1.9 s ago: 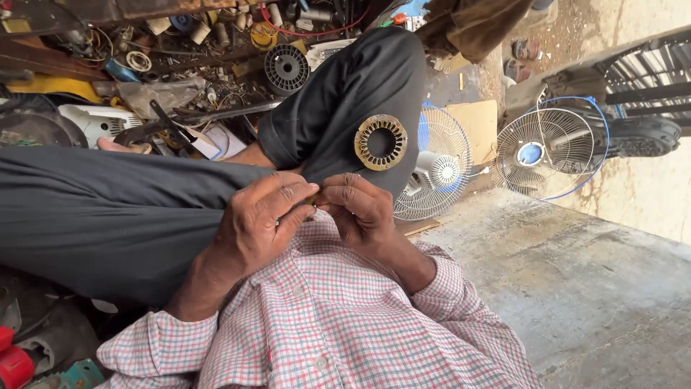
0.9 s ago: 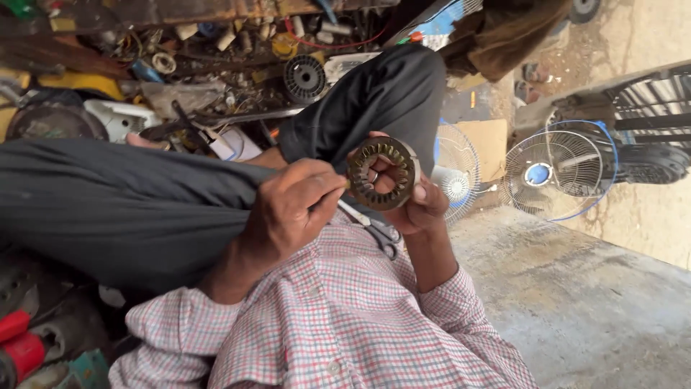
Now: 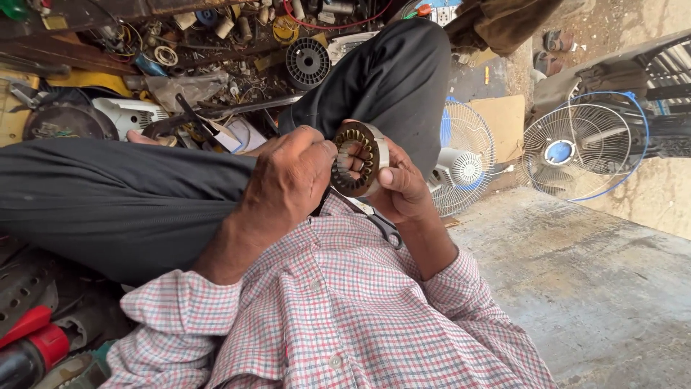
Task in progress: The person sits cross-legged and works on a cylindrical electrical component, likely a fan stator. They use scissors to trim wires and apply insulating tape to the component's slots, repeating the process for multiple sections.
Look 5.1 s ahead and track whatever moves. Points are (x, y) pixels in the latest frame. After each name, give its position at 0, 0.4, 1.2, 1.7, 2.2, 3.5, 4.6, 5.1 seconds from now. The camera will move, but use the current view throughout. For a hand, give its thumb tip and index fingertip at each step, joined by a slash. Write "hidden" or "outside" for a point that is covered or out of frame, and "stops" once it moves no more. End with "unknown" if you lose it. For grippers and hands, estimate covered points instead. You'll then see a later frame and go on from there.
round slotted metal stator: (358, 159) (357, 160) (355, 158) (349, 160) (352, 173) (386, 161) (385, 149) (374, 151)
grey-handled scissors: (380, 224) (380, 224) (380, 224) (380, 224) (380, 224) (284, 156) (266, 128) (331, 122)
left hand: (329, 157)/(332, 146) (333, 156)/(334, 149) (334, 160)/(329, 151) (327, 162)/(323, 154) (321, 176)/(321, 163) (327, 163)/(324, 155) (304, 134)/(312, 134) (352, 156)/(345, 154)
right hand: (381, 174)/(347, 126) (377, 176)/(349, 127) (384, 172)/(348, 123) (379, 172)/(344, 124) (386, 194)/(347, 123) (410, 184)/(383, 126) (410, 172)/(378, 123) (394, 173)/(372, 125)

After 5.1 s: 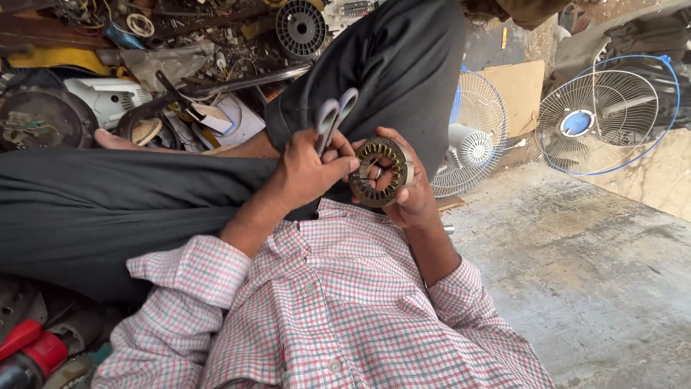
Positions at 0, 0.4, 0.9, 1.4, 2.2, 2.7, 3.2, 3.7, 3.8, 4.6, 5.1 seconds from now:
round slotted metal stator: (381, 171) (375, 169) (325, 157) (343, 180) (334, 183) (345, 154) (359, 212) (379, 205) (375, 205) (375, 209) (369, 202)
grey-handled scissors: (331, 124) (307, 167) (232, 192) (279, 224) (293, 213) (300, 246) (180, 150) (188, 221) (174, 220) (256, 234) (266, 179)
left hand: (355, 161)/(347, 158) (345, 201)/(331, 172) (308, 211)/(308, 176) (345, 238)/(322, 198) (339, 258)/(325, 186) (314, 239)/(306, 190) (244, 217)/(274, 191) (187, 215)/(246, 184) (172, 211)/(237, 185) (311, 230)/(306, 225) (322, 187)/(323, 182)
right hand: (403, 191)/(378, 128) (394, 190)/(382, 124) (352, 178)/(358, 122) (352, 186)/(360, 127) (354, 188)/(352, 130) (356, 181)/(353, 133) (345, 207)/(321, 178) (362, 196)/(344, 159) (364, 197)/(350, 154) (365, 198)/(351, 158) (368, 191)/(360, 154)

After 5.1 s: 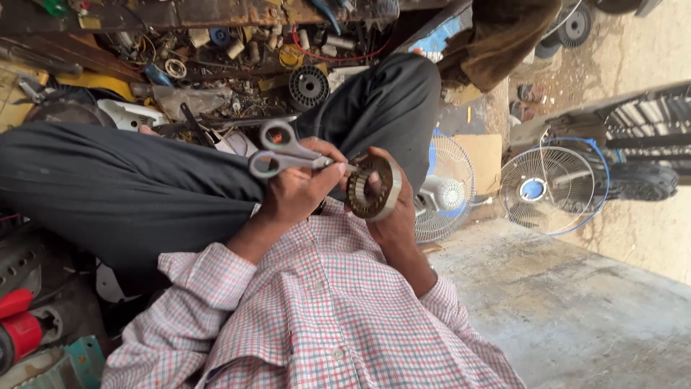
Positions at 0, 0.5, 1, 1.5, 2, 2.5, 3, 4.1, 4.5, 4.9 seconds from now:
round slotted metal stator: (374, 187) (382, 183) (378, 188) (379, 185) (373, 186) (386, 171) (404, 156) (386, 154) (389, 149) (388, 144)
grey-handled scissors: (297, 159) (281, 167) (291, 193) (216, 166) (327, 155) (222, 157) (309, 129) (284, 146) (264, 112) outside
left hand: (339, 170)/(340, 165) (329, 169)/(331, 164) (340, 195)/(336, 187) (274, 168)/(274, 165) (352, 176)/(339, 173) (258, 167)/(262, 167) (312, 152)/(322, 134) (294, 173)/(310, 151) (270, 130)/(279, 118) (219, 28)/outside
right hand: (374, 175)/(369, 150) (378, 171)/(372, 140) (372, 175)/(364, 147) (369, 175)/(359, 151) (369, 173)/(359, 149) (389, 160)/(382, 135) (402, 143)/(396, 124) (379, 139)/(380, 113) (382, 136)/(384, 111) (379, 133)/(382, 112)

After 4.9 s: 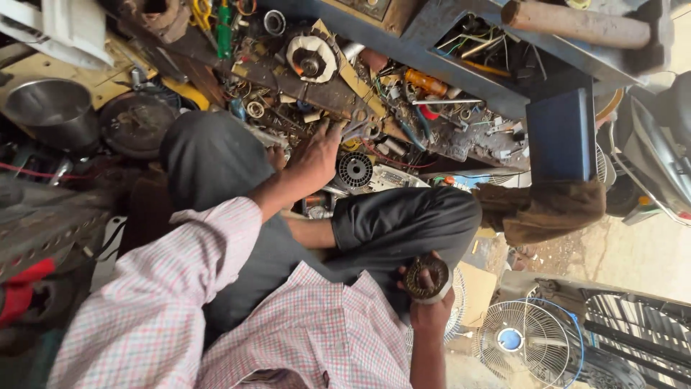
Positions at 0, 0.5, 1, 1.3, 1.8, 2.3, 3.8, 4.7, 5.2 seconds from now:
round slotted metal stator: (428, 278) (438, 279) (392, 288) hidden hidden hidden (395, 292) stops
grey-handled scissors: (354, 125) (233, 18) outside outside outside hidden outside stops
long yellow insulation strip: (352, 76) (352, 76) (352, 76) (352, 76) (349, 61) (341, 29) (362, 203) (434, 248) (422, 233)
left hand: (339, 140)/(347, 100) (230, 44)/(214, 5) (236, 5)/outside outside outside outside (296, 209)/(301, 198) (245, 78)/(247, 70) (243, 41)/(241, 51)
right hand: (426, 267)/(432, 248) (435, 272)/(441, 253) (400, 288)/(404, 260) (375, 179)/(386, 160) (320, 37)/outside (352, 42)/(366, 10) (441, 234)/(436, 219) (382, 235)/(380, 225) (370, 218)/(367, 210)

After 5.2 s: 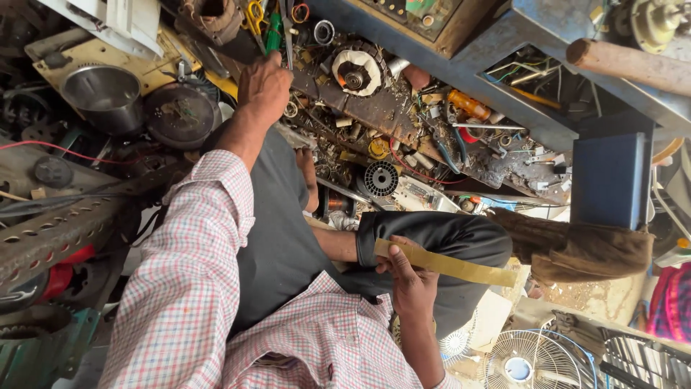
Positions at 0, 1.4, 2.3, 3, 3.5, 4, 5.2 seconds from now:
grey-handled scissors: (287, 27) hidden hidden outside outside outside (428, 354)
long yellow insulation strip: (445, 265) (434, 285) (437, 264) (372, 242) (374, 241) (415, 248) (463, 275)
small yellow insulation piece: hidden (384, 268) hidden hidden hidden hidden (423, 265)
left hand: (291, 61)/(288, 70) (384, 266)/(383, 261) (374, 248)/(377, 243) (352, 223)/(360, 221) (354, 223)/(358, 219) (379, 231)/(384, 229) (419, 259)/(420, 254)
right hand: (395, 248)/(394, 238) (390, 278)/(394, 259) (366, 286)/(360, 275) (255, 31)/(273, 33) outside (383, 318)/(380, 308) outside/(391, 322)

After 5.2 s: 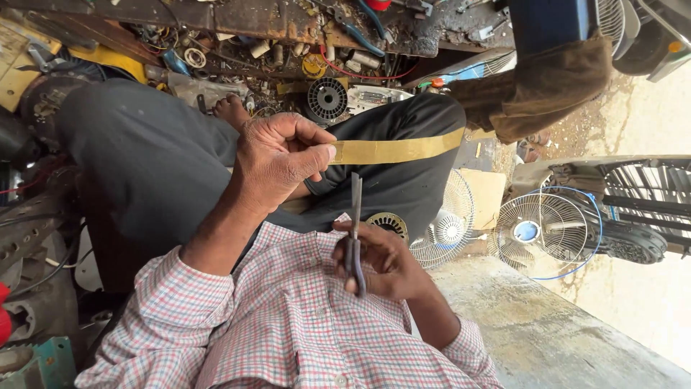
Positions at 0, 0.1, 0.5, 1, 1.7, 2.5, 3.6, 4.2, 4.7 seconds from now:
grey-handled scissors: (355, 238) (355, 234) (350, 221) (346, 219) (333, 227) (338, 223) (423, 188) (337, 219) (319, 222)
long yellow insulation strip: (396, 150) (400, 161) (403, 171) (398, 173) (384, 180) (404, 186) (408, 166) stops
small yellow insulation piece: (337, 152) (342, 161) (351, 171) (346, 174) hidden hidden (267, 15) (261, 25) (261, 25)
left hand: (331, 148)/(330, 142) (334, 157)/(334, 150) (344, 166)/(344, 161) (340, 170)/(340, 164) (324, 176)/(323, 171) (324, 161)/(323, 160) outside (291, 165)/(292, 147) (299, 176)/(288, 133)
right hand: (345, 289)/(335, 223) (350, 283)/(338, 219) (342, 270)/(334, 209) (337, 266)/(330, 209) (322, 266)/(322, 212) (331, 261)/(326, 214) (414, 205)/(415, 171) (332, 266)/(322, 198) (321, 276)/(302, 208)

